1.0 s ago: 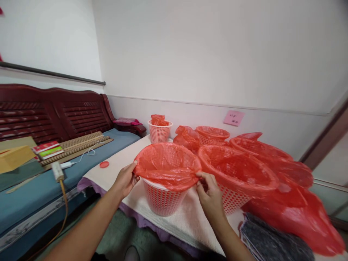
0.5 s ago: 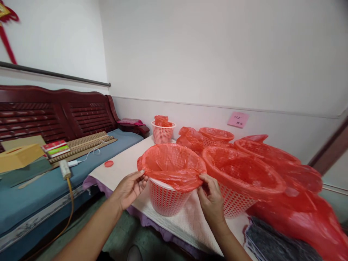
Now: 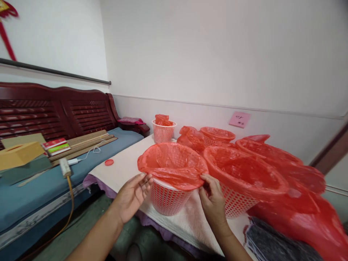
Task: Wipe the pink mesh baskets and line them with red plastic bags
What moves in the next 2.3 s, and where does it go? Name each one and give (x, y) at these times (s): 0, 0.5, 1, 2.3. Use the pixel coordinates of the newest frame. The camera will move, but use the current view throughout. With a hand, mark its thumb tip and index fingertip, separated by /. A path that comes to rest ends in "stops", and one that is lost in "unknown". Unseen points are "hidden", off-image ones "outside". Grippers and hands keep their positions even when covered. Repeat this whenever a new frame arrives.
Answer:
left hand: (146, 176)/(148, 174) (178, 185)/(182, 191) (185, 192)/(180, 198) (147, 192)/(148, 192)

